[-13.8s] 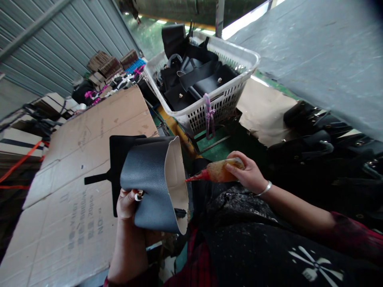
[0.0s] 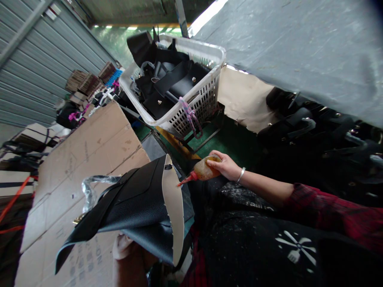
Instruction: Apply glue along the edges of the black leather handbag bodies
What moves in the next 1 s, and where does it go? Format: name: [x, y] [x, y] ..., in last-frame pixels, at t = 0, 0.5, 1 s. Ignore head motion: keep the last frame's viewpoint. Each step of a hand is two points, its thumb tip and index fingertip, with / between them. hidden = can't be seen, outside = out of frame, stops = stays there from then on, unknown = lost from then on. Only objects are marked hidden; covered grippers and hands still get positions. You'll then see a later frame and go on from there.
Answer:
glue squeeze bottle with red nozzle: [203, 169] [210, 175] [212, 186]
right hand: [206, 162]/[210, 161] [212, 168]/[217, 166] [213, 180]/[218, 175]

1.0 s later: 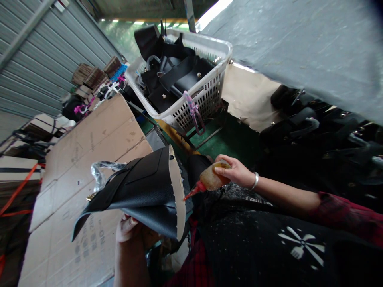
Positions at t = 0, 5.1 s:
glue squeeze bottle with red nozzle: [212, 177] [206, 163]
left hand: [135, 221]/[133, 213] [130, 208]/[133, 198]
right hand: [212, 170]/[217, 168] [209, 156]/[214, 155]

